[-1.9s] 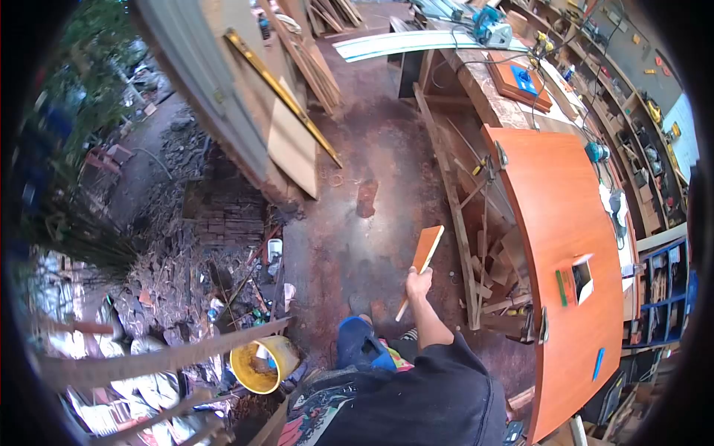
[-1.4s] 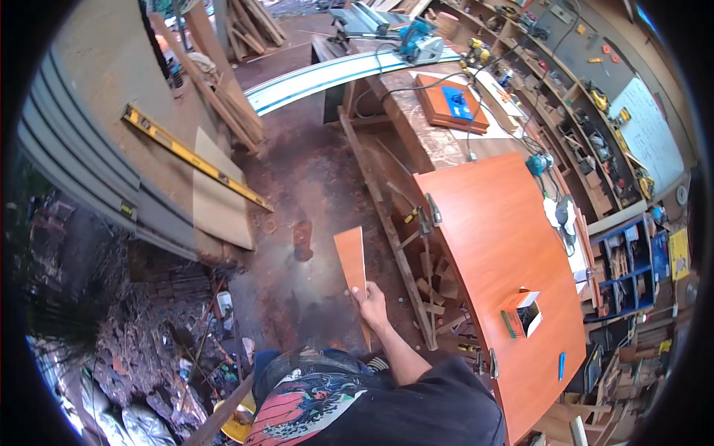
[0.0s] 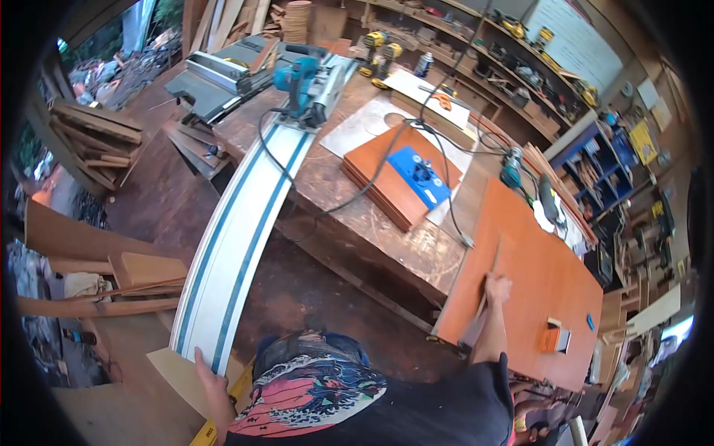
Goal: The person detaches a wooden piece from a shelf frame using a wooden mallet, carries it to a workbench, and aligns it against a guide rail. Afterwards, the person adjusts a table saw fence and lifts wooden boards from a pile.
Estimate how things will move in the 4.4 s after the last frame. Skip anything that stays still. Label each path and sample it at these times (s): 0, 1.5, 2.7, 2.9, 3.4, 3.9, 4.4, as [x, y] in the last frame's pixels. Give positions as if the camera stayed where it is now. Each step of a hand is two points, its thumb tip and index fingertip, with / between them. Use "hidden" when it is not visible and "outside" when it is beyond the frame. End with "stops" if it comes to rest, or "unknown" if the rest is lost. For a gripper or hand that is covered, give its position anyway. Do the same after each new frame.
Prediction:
silver guide rail with teal stripes: [248, 212] [221, 203] [232, 243] [244, 240] [260, 250] [310, 239] [308, 237]
yellow spirit level: [221, 415] [221, 415] [221, 415] [221, 415] [221, 415] [216, 420] [230, 381]
left hand: [196, 348]/[205, 344] [165, 334]/[168, 333] [184, 339]/[188, 340] [197, 348]/[201, 348] [218, 376]/[225, 364] [223, 407]/[217, 400] [234, 410]/[227, 403]
right hand: [487, 273]/[501, 278] [230, 237]/[238, 237] [268, 240]/[270, 239] [281, 241]/[282, 240] [299, 242]/[301, 243] [317, 244]/[321, 245] [318, 249]/[321, 250]

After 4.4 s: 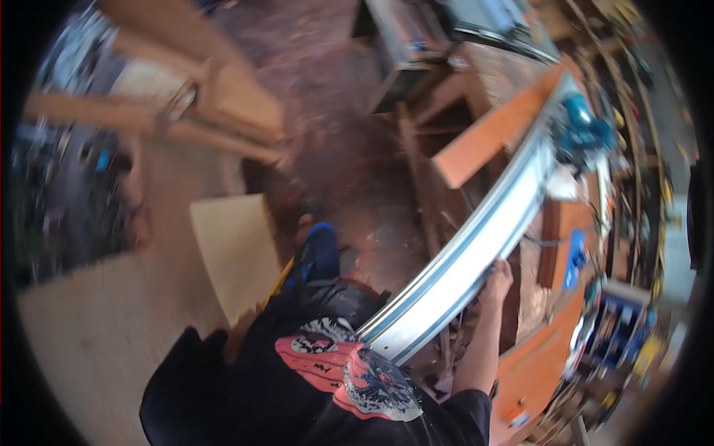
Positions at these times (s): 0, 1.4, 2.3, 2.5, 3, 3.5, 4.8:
silver guide rail with teal stripes: [491, 234] [474, 216] [525, 164] stops
teal circular saw: [582, 132] [582, 132] [582, 132] [582, 132] [582, 132] [582, 132] [602, 126]
yellow spirit level: [279, 284] hidden [233, 211] [178, 214] [192, 196] [250, 177] hidden
right hand: [497, 258]/[493, 255] [496, 262]/[495, 261] [341, 309]/[345, 294] [332, 338]/[334, 320] [321, 320]/[338, 299] [426, 232]/[447, 228] [604, 133]/[606, 135]

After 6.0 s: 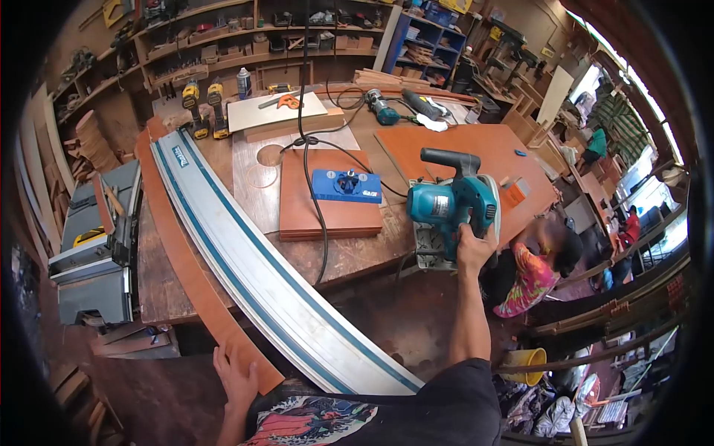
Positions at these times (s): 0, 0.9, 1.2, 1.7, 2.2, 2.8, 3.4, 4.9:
silver guide rail with teal stripes: [251, 279] [251, 279] [251, 279] [253, 261] [261, 253] [286, 264] [284, 271] [235, 293]
teal circular saw: [453, 207] [430, 183] stops
long tapered wooden board: hidden hidden hidden hidden [204, 241] [220, 252] [246, 277] [254, 252]
long narrow wooden strip: [184, 273] [190, 271] [191, 272] [189, 271] [190, 276] [190, 276] [190, 276] [236, 361]
left hand: [253, 367]/[235, 349] [242, 345]/[216, 330] [245, 341]/[224, 324] [250, 340]/[231, 318] [254, 324]/[233, 306] [265, 317]/[251, 302] [275, 312]/[281, 319] [211, 324]/[204, 319]
right hand: [465, 222]/[473, 212] [443, 199]/[457, 190] [432, 227]/[452, 214] [337, 311]/[349, 321] [354, 282]/[366, 293] [366, 283]/[375, 288] [367, 292]/[376, 301] [303, 349]/[319, 352]

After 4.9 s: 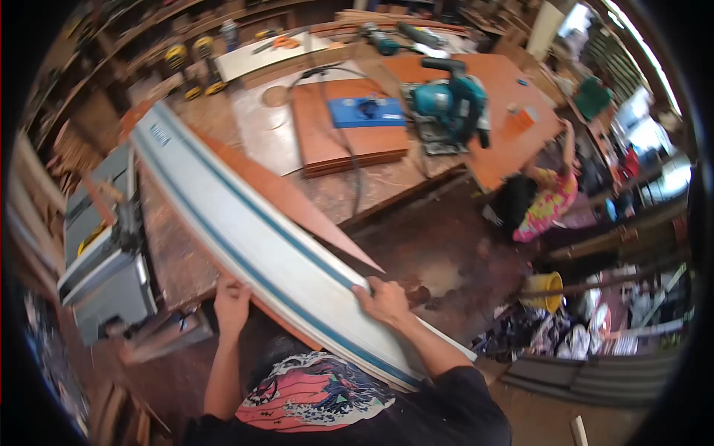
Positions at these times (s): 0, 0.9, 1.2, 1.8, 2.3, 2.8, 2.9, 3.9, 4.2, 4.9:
silver guide rail with teal stripes: [262, 248] [256, 252] [251, 237] [241, 231] [246, 231] [235, 216] [233, 215] [238, 209] [256, 222] [245, 235]
long tapered wooden board: [279, 195] [276, 191] [269, 186] [255, 177] [266, 181] [246, 171] [247, 169] [264, 166] [275, 173] [287, 184]
left hand: [246, 286]/[236, 284] [234, 270]/[224, 261] [230, 261]/[228, 260] [230, 259]/[222, 252] [235, 256]/[227, 246] [237, 259]/[212, 247] [235, 257]/[210, 243] [242, 258]/[223, 244] [246, 256]/[226, 241] [240, 252]/[230, 242]
right hand: [354, 288]/[368, 288] [350, 284]/[358, 269] [342, 269]/[350, 258] [361, 260]/[369, 244] [361, 254]/[365, 250] [355, 258]/[358, 252] [356, 261]/[359, 255] [367, 263]/[371, 261] [363, 263]/[372, 264] [462, 143]/[483, 135]

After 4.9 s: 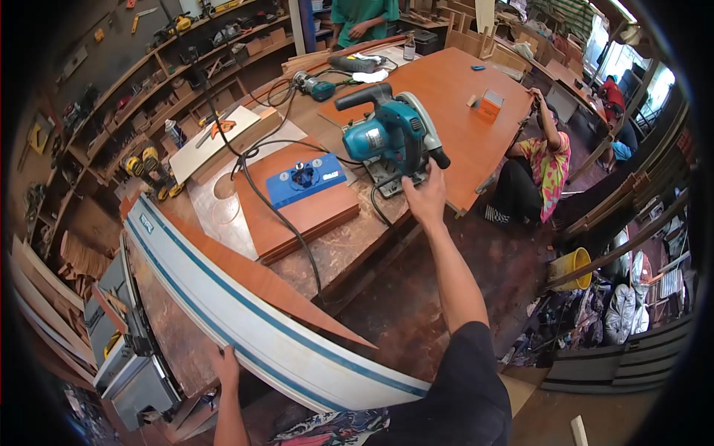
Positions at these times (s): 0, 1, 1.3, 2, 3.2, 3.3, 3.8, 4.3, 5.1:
small wooden wedge offcut: hidden hidden hidden [466, 127] [475, 132] [502, 131] [338, 271] [289, 303] [296, 310]
silver guide rail with teal stripes: [240, 321] [235, 319] [239, 320] [235, 325] [242, 334] [244, 333] [254, 324] [281, 355] [281, 355]
teal circular saw: [390, 136] [434, 128] [456, 116] [405, 122] [400, 119] [400, 119] [400, 119] [400, 119] hidden
left hand: [228, 346]/[219, 337] [229, 349]/[223, 338] [228, 348]/[220, 337] [225, 348]/[217, 336] [230, 344]/[221, 340] [229, 343]/[218, 336] [262, 313]/[257, 292] [268, 326]/[268, 317] [250, 297]/[260, 266]
right hand: [409, 178]/[431, 159] [451, 140]/[454, 134] [470, 127]/[473, 127] [422, 128]/[427, 120] [481, 144]/[486, 142] [496, 138]/[501, 140] [391, 313]/[395, 306] [340, 341]/[344, 333] [369, 357]/[372, 348]

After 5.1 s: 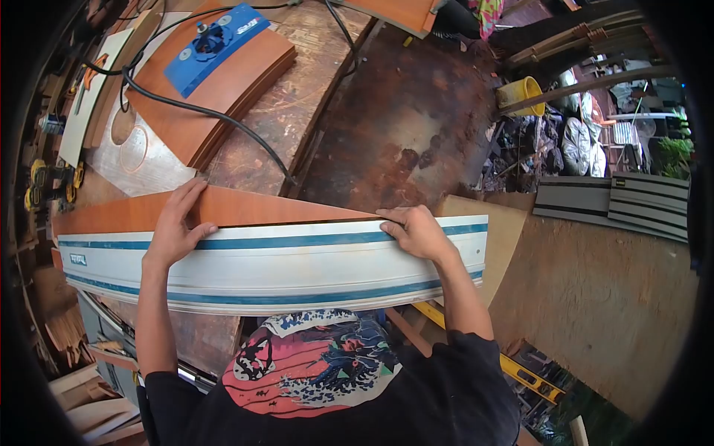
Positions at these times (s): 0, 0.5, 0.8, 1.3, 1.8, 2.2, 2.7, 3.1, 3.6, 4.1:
small wooden wedge offcut: [273, 211] [284, 211] [288, 209] [290, 210] [285, 208] stops

